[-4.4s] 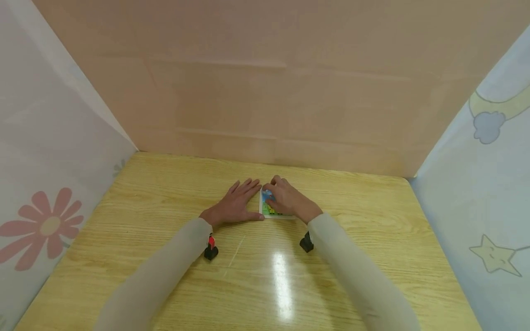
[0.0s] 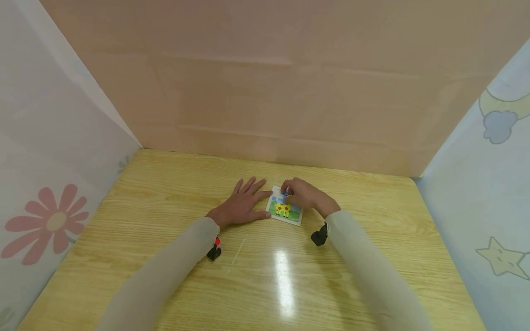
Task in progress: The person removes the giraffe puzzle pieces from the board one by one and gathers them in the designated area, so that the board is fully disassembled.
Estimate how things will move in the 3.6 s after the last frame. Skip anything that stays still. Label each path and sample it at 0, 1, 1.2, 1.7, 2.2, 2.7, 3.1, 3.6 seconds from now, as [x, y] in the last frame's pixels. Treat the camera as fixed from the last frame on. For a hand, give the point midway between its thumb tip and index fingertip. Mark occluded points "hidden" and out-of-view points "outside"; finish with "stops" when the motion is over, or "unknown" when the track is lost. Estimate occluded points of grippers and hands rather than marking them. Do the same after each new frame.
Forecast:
puzzle piece with giraffe head: [287, 196] [287, 194] [287, 194] [286, 194] [287, 194] [289, 190] [305, 187] [327, 195]
right hand: [286, 199] [286, 201] [285, 200] [286, 196] [290, 195] [293, 191] [309, 185] [334, 193]

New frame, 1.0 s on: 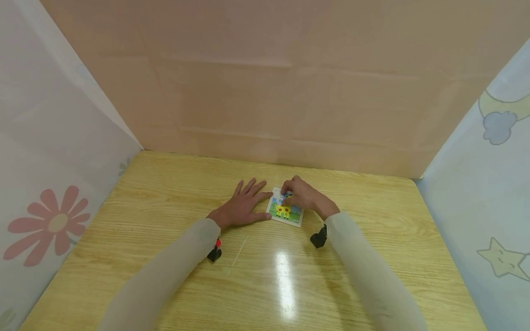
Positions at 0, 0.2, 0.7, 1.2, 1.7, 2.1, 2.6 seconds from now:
puzzle piece with giraffe head: [287, 195] [287, 195] [286, 195] [287, 195] [289, 191] [305, 188] [327, 196]
right hand: [286, 202] [285, 202] [286, 197] [290, 196] [293, 192] [309, 186] [334, 194]

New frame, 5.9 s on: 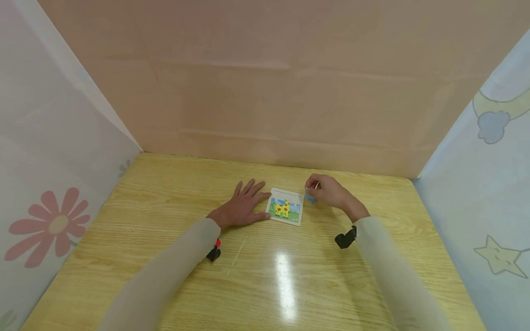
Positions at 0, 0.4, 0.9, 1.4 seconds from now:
blue puzzle piece with red sun: [310, 189] [320, 193] [338, 196] [344, 201]
right hand: [312, 192] [326, 190] [343, 196] [351, 200]

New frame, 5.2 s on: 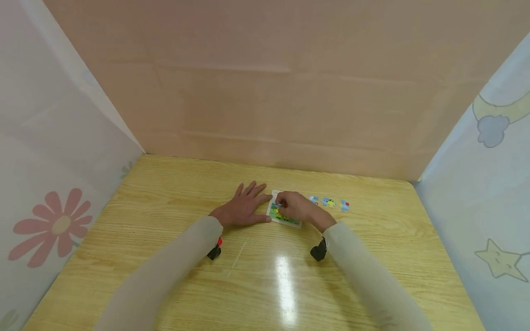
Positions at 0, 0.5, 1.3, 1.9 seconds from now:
blue-green puzzle piece with giraffe tail: [277, 206] [277, 206] [279, 199] [319, 193]
right hand: [281, 211] [281, 211] [284, 201] [325, 192]

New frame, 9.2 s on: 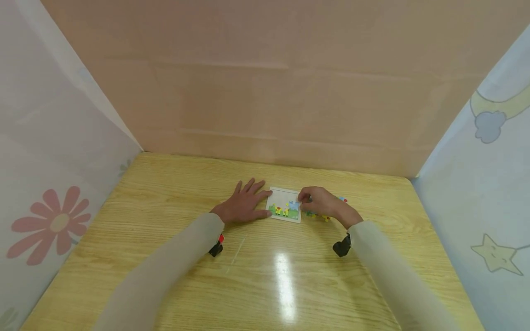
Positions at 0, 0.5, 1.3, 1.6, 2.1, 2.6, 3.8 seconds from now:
blue-green puzzle piece with yellow tab: [294, 206] [294, 206] [294, 207] [294, 205] [308, 203] [331, 208] [341, 216]
right hand: [303, 206] [300, 210] [298, 212] [298, 210] [314, 204] [340, 209] [350, 216]

